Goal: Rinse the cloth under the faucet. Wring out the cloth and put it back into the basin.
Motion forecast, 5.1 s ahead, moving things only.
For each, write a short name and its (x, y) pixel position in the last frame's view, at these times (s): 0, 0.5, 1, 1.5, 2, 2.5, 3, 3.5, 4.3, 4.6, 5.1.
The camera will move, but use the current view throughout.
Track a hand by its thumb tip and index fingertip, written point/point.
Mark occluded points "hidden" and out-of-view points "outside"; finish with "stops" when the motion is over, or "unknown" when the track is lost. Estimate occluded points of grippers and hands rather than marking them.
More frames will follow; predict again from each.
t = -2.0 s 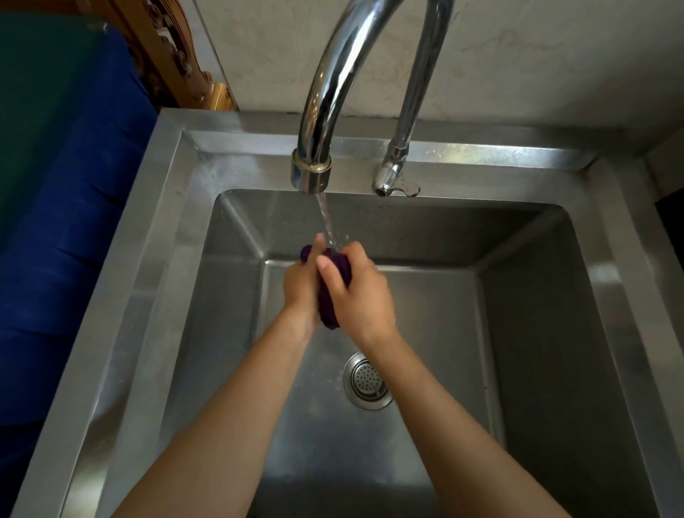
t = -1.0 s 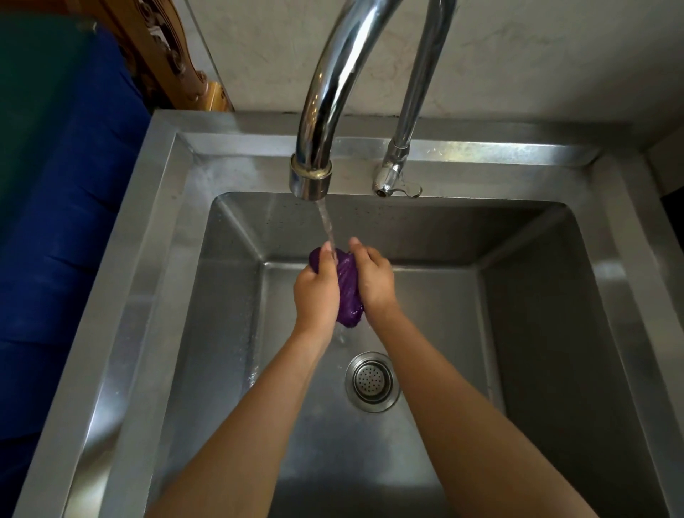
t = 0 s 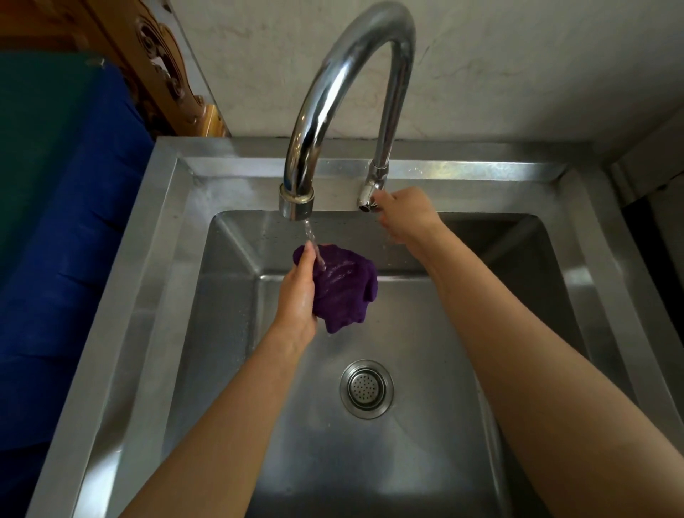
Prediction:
purple cloth: (342, 286) (340, 291) (337, 293) (344, 303) (337, 295) (344, 298) (340, 302) (340, 306) (322, 305) (325, 289) (341, 305)
left hand: (315, 241)/(335, 255) (313, 247)/(334, 260) (314, 256)/(317, 244) (330, 263)/(351, 287) (311, 258)/(325, 275) (344, 239)/(326, 279) (323, 252)/(327, 279) (329, 246)/(321, 278) (310, 264)/(324, 287) (310, 253)/(311, 258) (320, 249)/(327, 246)
right hand: (375, 192)/(370, 212) (376, 192)/(372, 205) (354, 266)/(347, 254) (351, 245)/(349, 275) (333, 339)/(332, 252) (317, 317)/(359, 323) (347, 270)/(350, 317) (338, 280)/(334, 319) (317, 319)/(334, 296) (335, 280)/(350, 292) (353, 290)/(346, 308)

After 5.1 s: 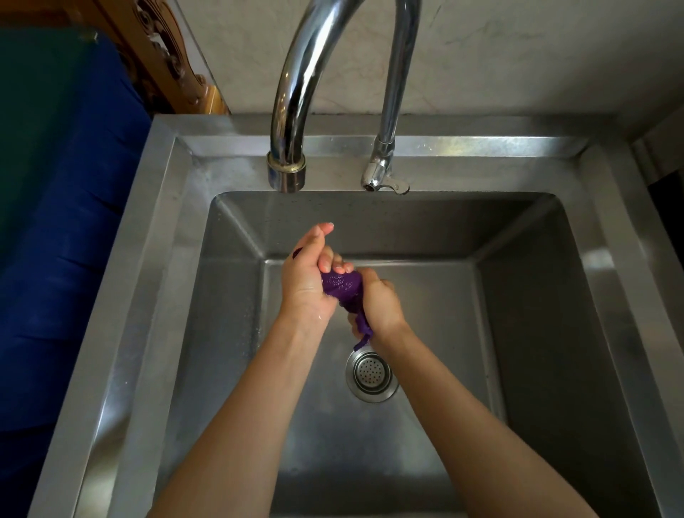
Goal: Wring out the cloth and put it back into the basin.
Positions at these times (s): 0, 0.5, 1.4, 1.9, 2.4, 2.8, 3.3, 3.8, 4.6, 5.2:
purple cloth: (345, 288) (349, 283) (366, 308) (362, 304) (355, 302) (349, 306) (355, 320) (365, 314) (371, 307) (383, 322)
left hand: (323, 231)/(330, 227) (316, 234)/(335, 230) (365, 325)/(377, 312) (379, 353)/(367, 337) (345, 299)/(341, 285) (359, 319)/(349, 297) (345, 317)/(336, 307) (358, 288)/(345, 307) (355, 273)/(349, 306) (368, 282)/(366, 326)
right hand: (357, 273)/(351, 291) (362, 258)/(352, 281) (369, 279)/(364, 246) (366, 299)/(349, 253) (351, 316)/(374, 321) (344, 278)/(367, 325) (354, 302)/(363, 331) (362, 283)/(376, 323) (384, 266)/(359, 294) (394, 292)/(391, 322)

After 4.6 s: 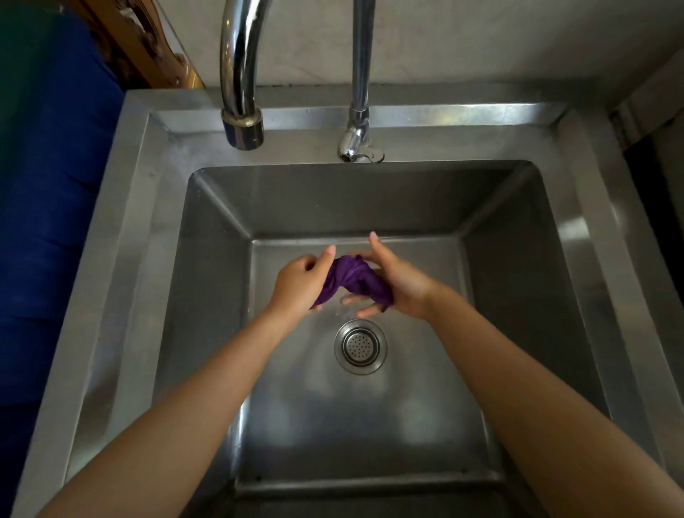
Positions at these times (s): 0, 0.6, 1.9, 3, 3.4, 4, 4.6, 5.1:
purple cloth: (352, 278) (363, 291) (436, 277) (670, 311) hidden hidden outside outside
left hand: (335, 245)/(330, 277) (347, 253)/(345, 295) (401, 266)/(398, 263) (536, 258)/(571, 236) unknown
right hand: (363, 237)/(340, 266) (374, 262)/(371, 291) (470, 270)/(466, 259) outside unknown

